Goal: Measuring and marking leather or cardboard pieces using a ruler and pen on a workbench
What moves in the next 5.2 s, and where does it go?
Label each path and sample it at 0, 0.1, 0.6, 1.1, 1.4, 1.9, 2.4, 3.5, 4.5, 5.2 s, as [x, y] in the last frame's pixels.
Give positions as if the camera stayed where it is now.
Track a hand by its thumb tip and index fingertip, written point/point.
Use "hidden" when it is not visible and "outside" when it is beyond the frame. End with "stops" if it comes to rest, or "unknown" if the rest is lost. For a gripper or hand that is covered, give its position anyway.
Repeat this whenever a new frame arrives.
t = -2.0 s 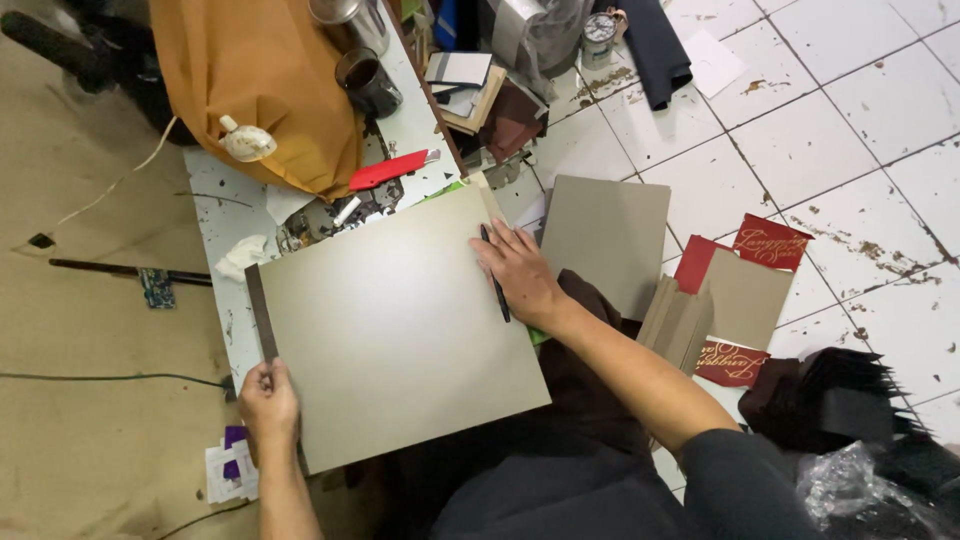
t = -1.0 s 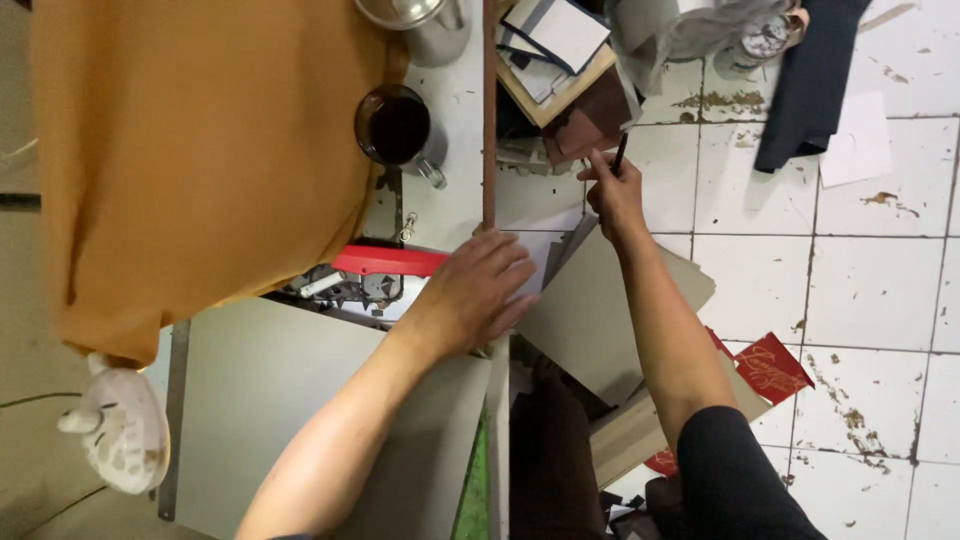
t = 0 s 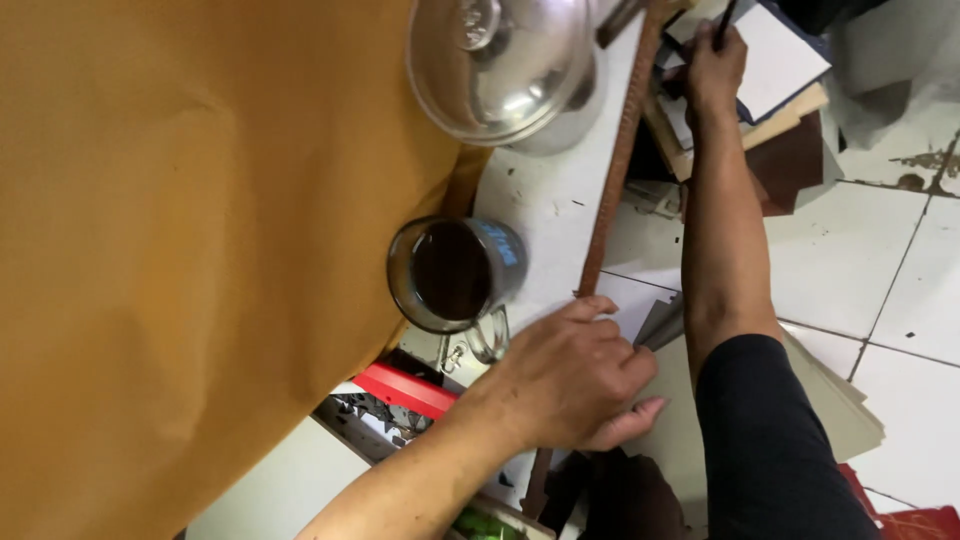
black pen: [725, 23] [733, 20] [728, 17] [722, 15] [718, 13] [917, 224] outside outside hidden outside
steel ruler: [171, 466] [171, 466] [171, 466] [171, 466] [171, 466] [171, 466] [171, 466] [171, 466] outside outside
wooden cutting die board: [738, 108] [742, 105] [787, 108] [771, 99] [757, 104] [752, 187] outside outside outside outside
left hand: [661, 400]/[626, 376] [665, 396]/[631, 373] [644, 356]/[637, 353] [653, 329]/[639, 339] [638, 365]/[624, 360] [637, 410]/[618, 401] [682, 483]/[606, 437] outside outside outside
right hand: [706, 22]/[698, 33] [719, 15]/[710, 14] outside outside [699, 8]/[701, 20] [875, 221]/[917, 209] outside outside outside outside

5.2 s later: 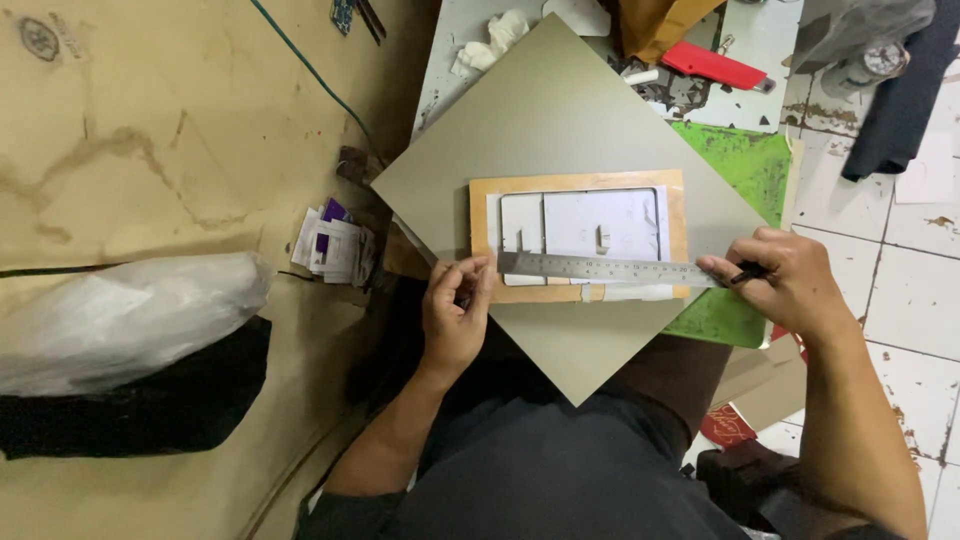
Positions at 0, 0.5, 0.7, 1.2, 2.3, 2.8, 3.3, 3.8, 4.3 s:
black pen: [746, 273] [738, 268] [735, 266] [732, 264] [734, 261] [774, 253] [787, 303] [807, 305] [766, 284]
steel ruler: [615, 270] [608, 271] [605, 270] [604, 270] [602, 272] [641, 214] [698, 183] [729, 183] [705, 174]
wooden cutting die board: [579, 235] [579, 235] [579, 235] [579, 235] [579, 235] [579, 235] [579, 235] [579, 235] [602, 242]
left hand: [488, 274]/[487, 260] [498, 272]/[497, 262] [498, 274]/[496, 261] [499, 274]/[495, 263] [504, 276]/[497, 266] [489, 302]/[463, 291] [551, 356]/[535, 377] [605, 404]/[617, 390] [572, 347]/[561, 259]
right hand: [707, 264]/[743, 281] [699, 261]/[738, 272] [695, 258]/[734, 269] [692, 255]/[734, 266] [692, 256]/[723, 263] [734, 237]/[757, 260] [757, 276]/[763, 305] [777, 281]/[778, 303] [752, 273]/[753, 256]

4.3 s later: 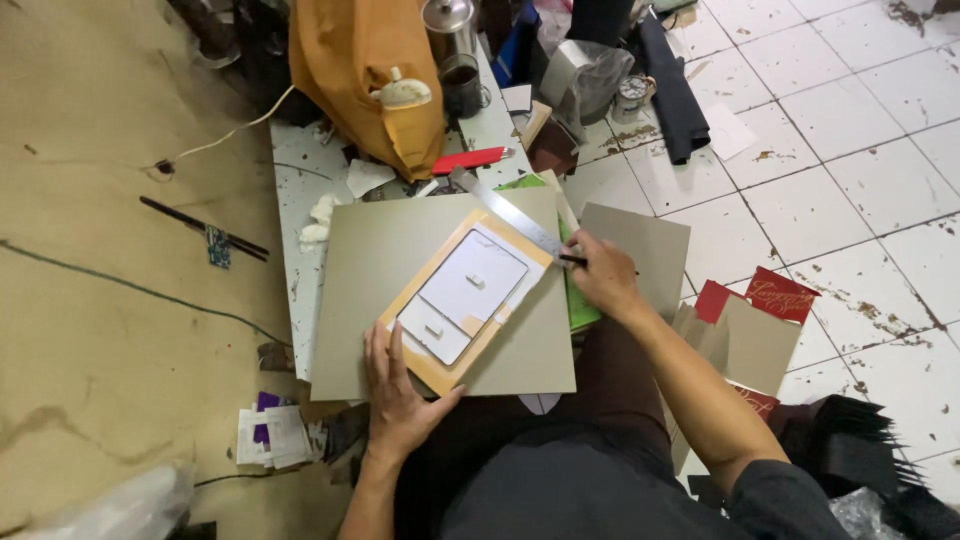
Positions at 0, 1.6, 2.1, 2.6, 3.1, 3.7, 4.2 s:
black pen: [588, 264] hidden hidden hidden [639, 69] hidden hidden
steel ruler: [514, 219] [480, 256] stops
wooden cutting die board: [463, 301] hidden hidden [460, 324] stops
white card with navy border: hidden [506, 85] [510, 92] [517, 58] [590, 58] [531, 94] [529, 102]
left hand: [462, 387]/[396, 323] [584, 223]/[574, 200] unknown
right hand: [573, 262]/[566, 251] [532, 109]/[535, 102] [530, 111]/[525, 97] [550, 73]/[552, 71] [622, 70]/[621, 80] [547, 119]/[545, 119] [548, 127]/[547, 131]

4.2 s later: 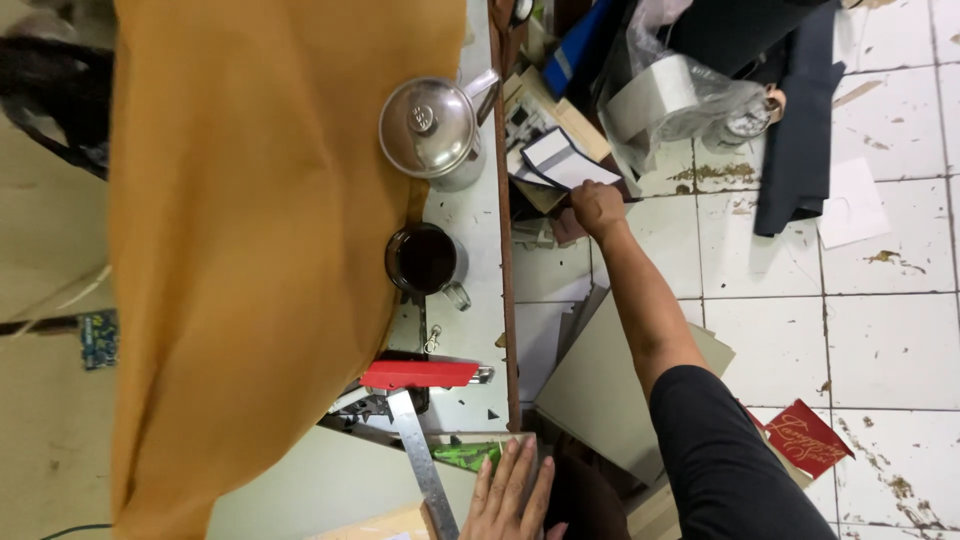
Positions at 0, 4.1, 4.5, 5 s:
white card with navy border: [570, 162] [566, 206] [619, 371] outside
long blue template with dark border: [576, 48] [592, 68] [613, 194] outside
left hand: [565, 519]/[551, 458] [545, 464]/[546, 448] [548, 536]/[551, 468] outside
right hand: [586, 200]/[584, 200] [600, 185]/[586, 161] [666, 366]/[643, 351] outside

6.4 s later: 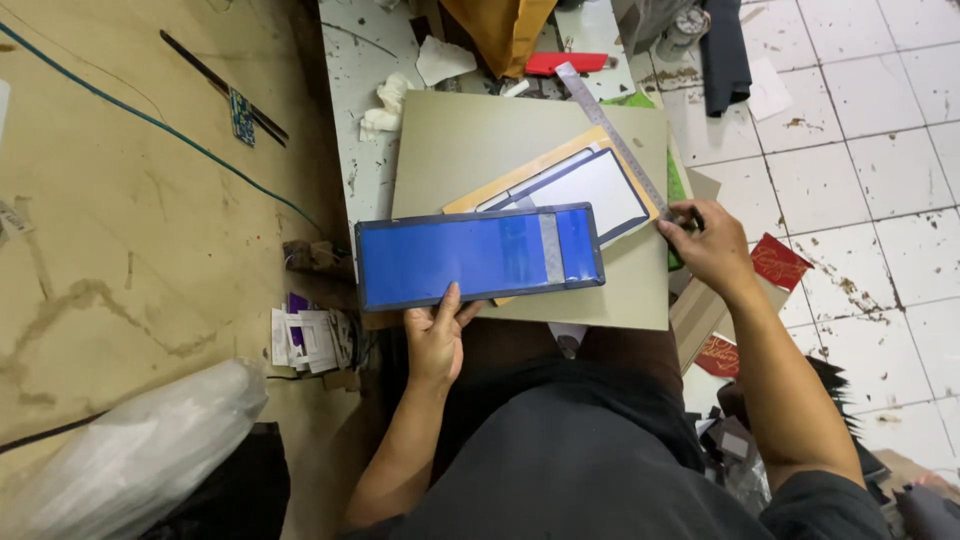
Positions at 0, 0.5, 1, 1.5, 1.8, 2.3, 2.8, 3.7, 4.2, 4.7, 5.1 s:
black pen: [687, 220] hidden hidden hidden hidden [626, 257] [640, 253] [650, 240] [659, 234] [652, 247] [649, 243]
steel ruler: [615, 147] [663, 149] [511, 281] [514, 285] [512, 285] [498, 275] [488, 276] [457, 275] stops
long blue template with dark border: [480, 255] [454, 268] [512, 268] [516, 265] [517, 263] [503, 251] [490, 253] [459, 247] stops
left hand: [455, 286]/[436, 264] [393, 295]/[353, 283] [425, 298]/[389, 274] [409, 284]/[393, 275] [408, 282]/[393, 273] [393, 273]/[379, 265] [390, 274]/[372, 268] [353, 266]/[333, 260] stops
right hand: [657, 226]/[670, 208] [734, 217]/[736, 226] [602, 268]/[607, 278] [602, 278]/[607, 281] [602, 281]/[605, 278] [587, 261]/[594, 256] [601, 258]/[611, 249] [617, 229]/[617, 239] [607, 240]/[625, 230] [594, 244]/[598, 238] [594, 246]/[593, 234]

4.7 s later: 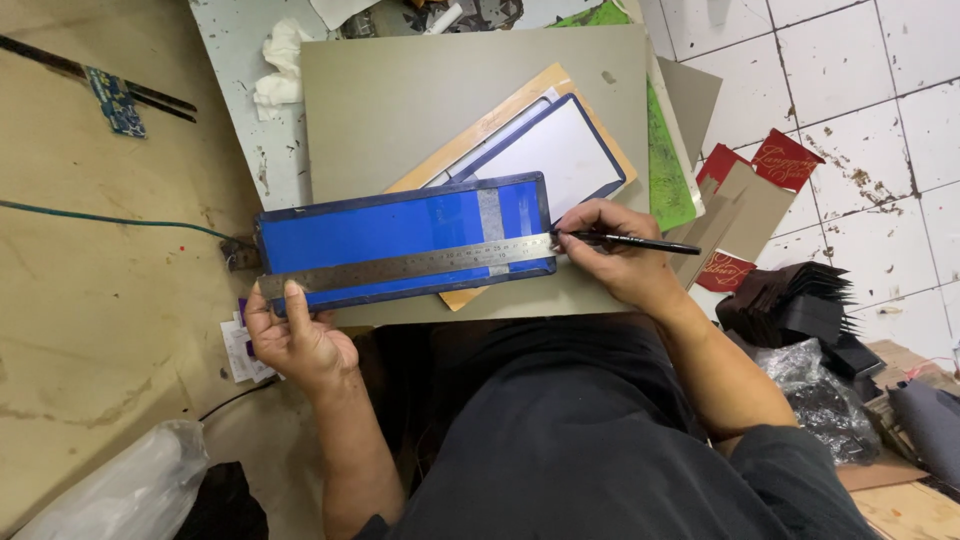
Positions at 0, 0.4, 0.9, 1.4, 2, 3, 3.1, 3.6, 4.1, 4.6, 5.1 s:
black pen: [627, 240] [625, 232] [624, 229] [624, 228] [621, 218] [617, 222] [616, 222] [626, 220] [656, 230] [574, 288] [603, 239]
left hand: [286, 285]/[262, 283] [285, 286]/[261, 284] [286, 285]/[261, 284] [285, 285]/[260, 283] [285, 284]/[256, 284] [284, 285]/[259, 283] [285, 284]/[260, 283] [288, 285]/[262, 285] [288, 285]/[263, 285] [288, 286]/[264, 284] [269, 295]/[261, 282]
right hand: [558, 240]/[561, 234] [559, 240]/[556, 227] [559, 240]/[556, 227] [557, 239]/[555, 226] [557, 237]/[553, 224] [553, 238]/[549, 227] [551, 241]/[549, 230] [558, 234]/[556, 221] [577, 217]/[579, 206] [527, 247]/[518, 226] [521, 238]/[525, 243]

